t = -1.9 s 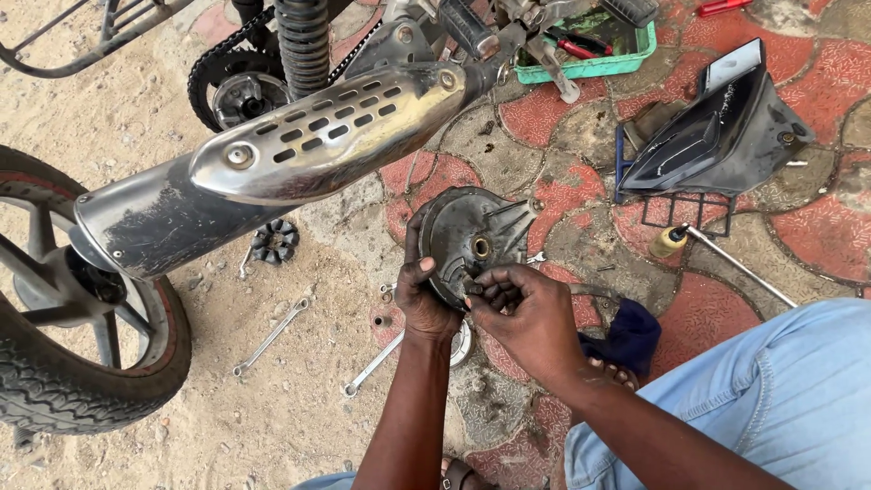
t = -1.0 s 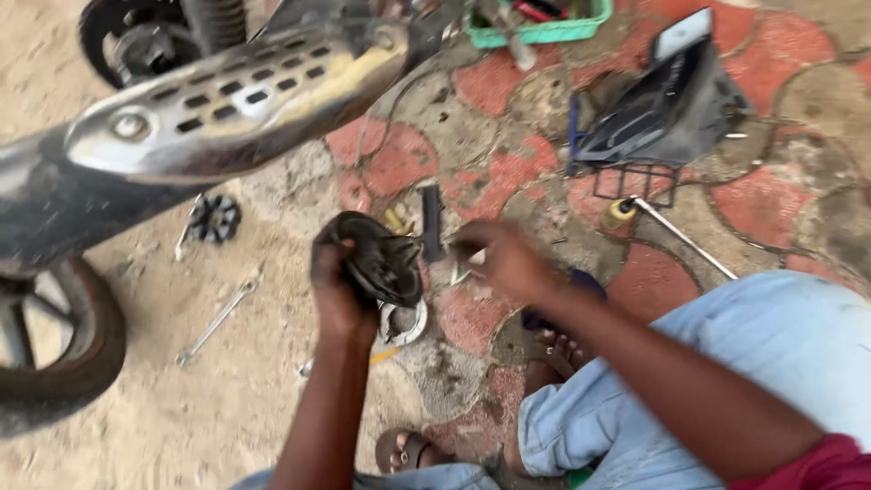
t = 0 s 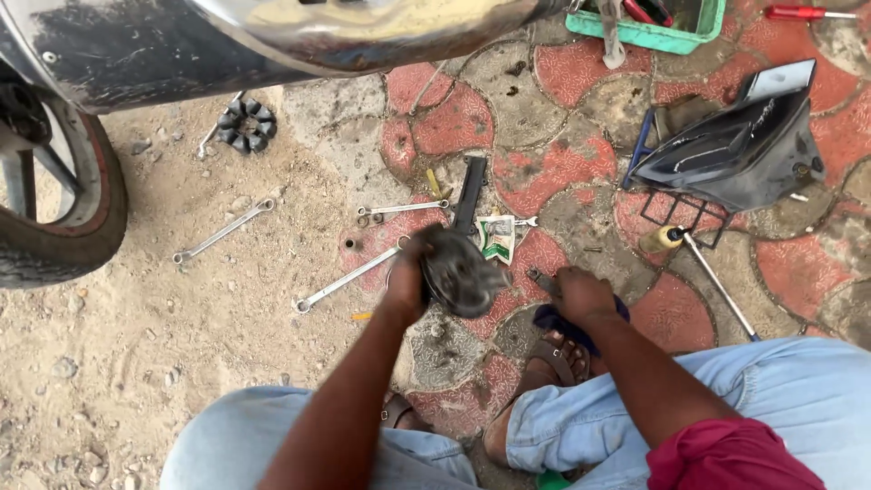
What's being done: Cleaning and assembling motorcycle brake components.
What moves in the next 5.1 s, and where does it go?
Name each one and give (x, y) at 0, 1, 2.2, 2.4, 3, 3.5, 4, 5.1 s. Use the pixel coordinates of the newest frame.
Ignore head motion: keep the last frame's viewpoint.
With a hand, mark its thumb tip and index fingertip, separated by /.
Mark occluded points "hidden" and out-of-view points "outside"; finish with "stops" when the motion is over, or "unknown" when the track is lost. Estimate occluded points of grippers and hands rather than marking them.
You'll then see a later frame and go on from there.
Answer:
round metal brake backing plate: (456, 272) (492, 333) stops
flat metal brake lever arm: (547, 284) (551, 277) (442, 210) (455, 213) (498, 283) (493, 284) (489, 285) (486, 270)
dark blue cloth: (574, 324) (574, 324) (574, 324) (564, 314) (528, 261) (536, 232) (523, 256) (589, 189)
left hand: (428, 240)/(444, 224) (455, 272)/(449, 266) (453, 215)/(464, 230) (477, 220)/(478, 221) (515, 311)/(482, 302) (520, 305)/(490, 299) (506, 305)/(471, 304) (495, 286)/(486, 280)
right hand: (551, 296)/(561, 281) (562, 274)/(556, 280) (506, 278)/(535, 247) (547, 330)/(577, 303) (524, 277)/(524, 249) (524, 225)/(532, 224) (530, 277)/(520, 242) (568, 197)/(570, 198)

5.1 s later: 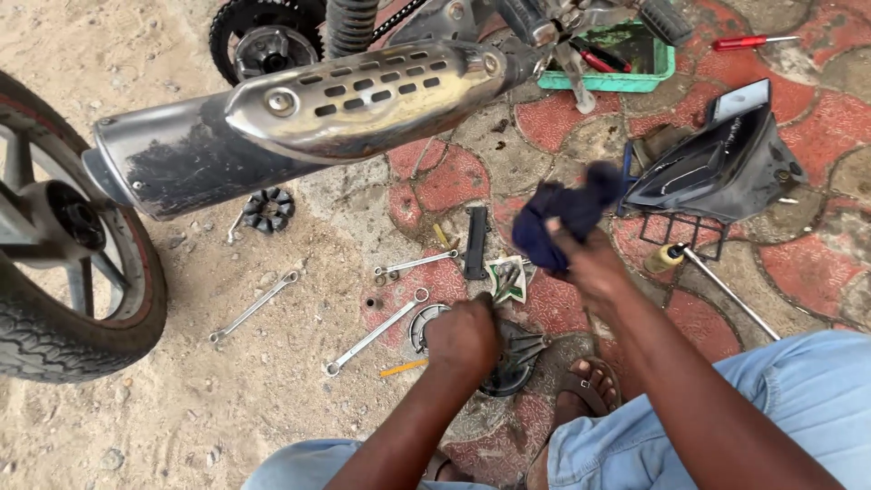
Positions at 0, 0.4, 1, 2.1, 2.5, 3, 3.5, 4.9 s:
flat metal brake lever arm: (483, 305) (495, 275) hidden (490, 266) (489, 256) hidden hidden (477, 298)
dark blue cloth: (562, 218) (564, 233) (495, 244) (528, 241) (535, 209) (472, 266) (477, 266) (534, 296)
left hand: (493, 318)/(484, 315) (478, 270)/(469, 279) (488, 283)/(480, 281) (478, 265)/(471, 270) (469, 255)/(474, 271) (439, 257)/(448, 252) (448, 256)/(436, 250) (475, 276)/(491, 271)
right hand: (545, 228)/(549, 228) (560, 239)/(566, 221) (509, 253)/(510, 236) (515, 260)/(515, 235) (544, 226)/(545, 209) (481, 321)/(465, 278) (477, 275)/(482, 243) (528, 276)/(526, 263)

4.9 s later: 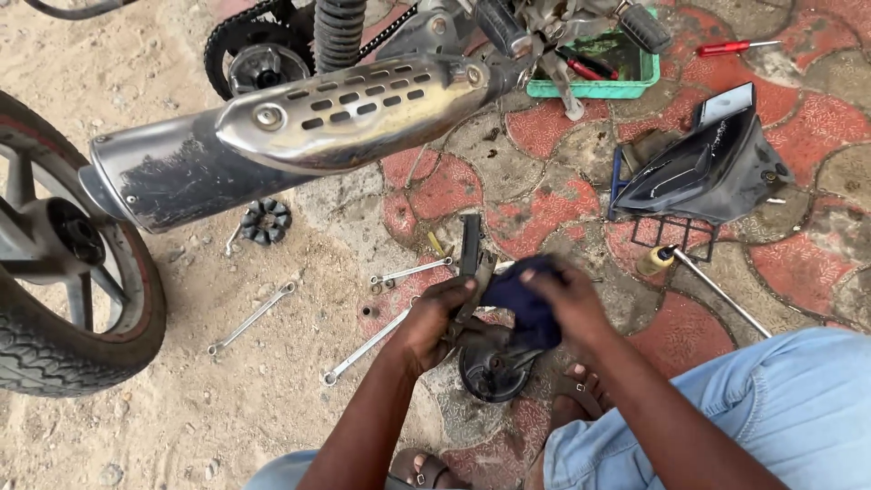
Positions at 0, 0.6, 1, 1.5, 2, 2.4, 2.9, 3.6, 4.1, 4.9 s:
round metal brake backing plate: (495, 365) (495, 365) (495, 365) (495, 365) (495, 365) (495, 365) (495, 365) (495, 365) (489, 337) (279, 341)
flat metal brake lever arm: (471, 302) hidden hidden hidden hidden hidden hidden hidden (565, 239) (474, 329)
dark blue cloth: (527, 299) (487, 315) (481, 264) (506, 279) (494, 279) (506, 294) (564, 251) (578, 316) stops
left hand: (468, 281)/(485, 276) (450, 271)/(488, 292) (460, 271)/(488, 299) (484, 279)/(479, 287) (464, 267)/(495, 292) (493, 281)/(511, 320) (470, 292)/(470, 297) (473, 336)/(464, 335) (457, 334)/(449, 342) (343, 279)/(363, 253)
right hand: (521, 280)/(520, 268) (481, 319)/(485, 307) (483, 256)/(490, 246) (495, 278)/(509, 275) (505, 264)/(512, 256) (503, 297)/(499, 273) (570, 264)/(583, 241) (563, 235)/(573, 245) (554, 222)/(542, 224) (463, 323)/(452, 326)

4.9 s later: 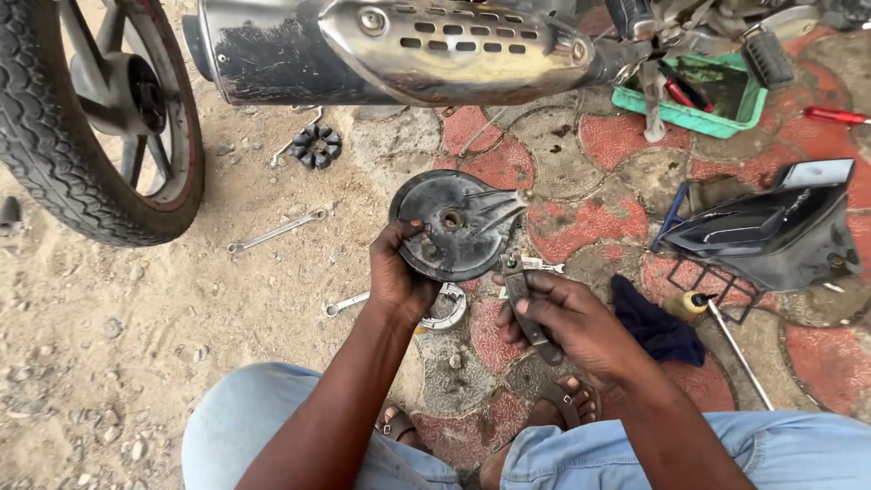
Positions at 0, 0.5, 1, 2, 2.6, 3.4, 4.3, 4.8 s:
round metal brake backing plate: (453, 225) (341, 282) (368, 287) (417, 270) (433, 268) (430, 291) (508, 262) (503, 266)
flat metal brake lever arm: (527, 310) (505, 289) (493, 304) (475, 305) (473, 307) (489, 318) (477, 331) (488, 339)
left hand: (417, 224)/(438, 207) (440, 218)/(455, 207) (449, 225)/(460, 209) (457, 250)/(464, 219) (457, 252)/(466, 216) (475, 269)/(460, 221) (468, 261)/(464, 227) (488, 291)/(473, 223)
right hand: (519, 301)/(505, 301) (500, 315)/(501, 264) (489, 325)/(485, 273) (473, 320)/(476, 272) (475, 325)/(474, 269) (498, 320)/(513, 355) (484, 335)/(511, 377) (491, 333)/(509, 377)

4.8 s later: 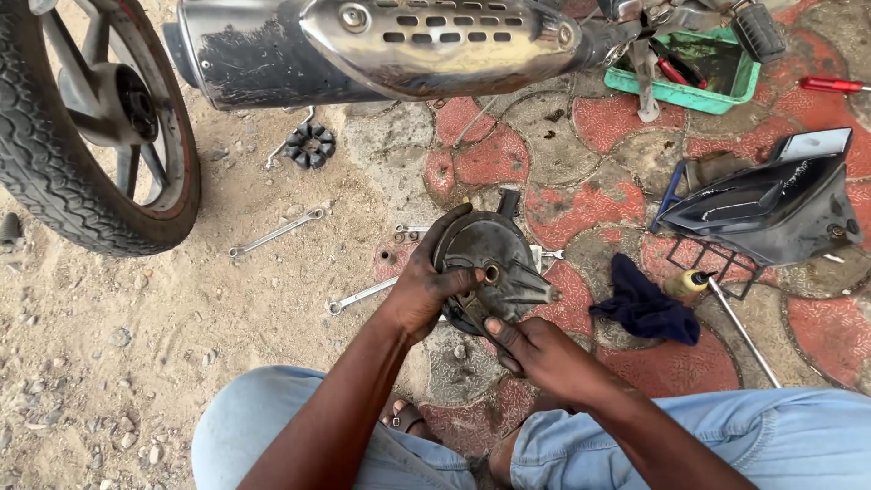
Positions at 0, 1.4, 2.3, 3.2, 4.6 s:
round metal brake backing plate: (487, 272) (494, 271) (483, 261) (444, 247) (436, 254)
flat metal brake lever arm: (489, 329) (506, 291) (498, 280) (484, 295) (479, 280)
dark blue cloth: (644, 305) (644, 305) (644, 305) (644, 305) (597, 332)
left hand: (486, 281)/(469, 212) (489, 240)/(485, 226) (486, 256)/(476, 206) (468, 260)/(425, 201) (442, 245)/(412, 217)
right hand: (491, 324)/(512, 367) (502, 279)/(501, 270) (493, 286)/(497, 281) (526, 322)/(513, 310) (593, 353)/(596, 349)

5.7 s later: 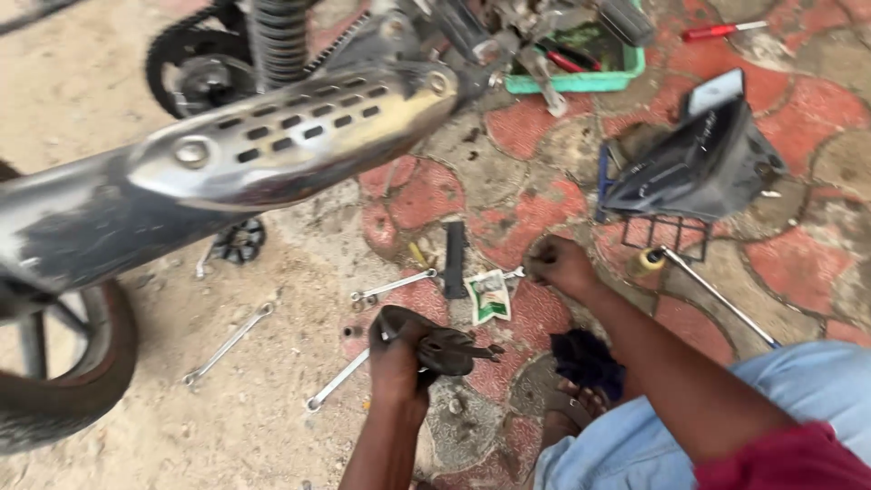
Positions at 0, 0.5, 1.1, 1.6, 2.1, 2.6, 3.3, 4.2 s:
round metal brake backing plate: (429, 346) (418, 354) (416, 345) (419, 333) (443, 317) (447, 333) (441, 332) (445, 341)
flat metal brake lever arm: (468, 353) hidden hidden (470, 399) (410, 389) (429, 401) (474, 401) (476, 432)
left hand: (421, 324)/(396, 311) (422, 333)/(387, 318) (428, 336)/(379, 305) (430, 328)/(394, 291) (410, 307)/(413, 284) (412, 320)/(415, 291) (433, 342)/(411, 299) (460, 365)/(417, 290)
right hand: (528, 265)/(537, 259) (445, 368)/(445, 358) (442, 374)/(444, 349) (449, 340)/(445, 339) (586, 312)/(597, 307) (578, 243)/(568, 243) (480, 370)/(473, 356) (472, 377)/(468, 355)

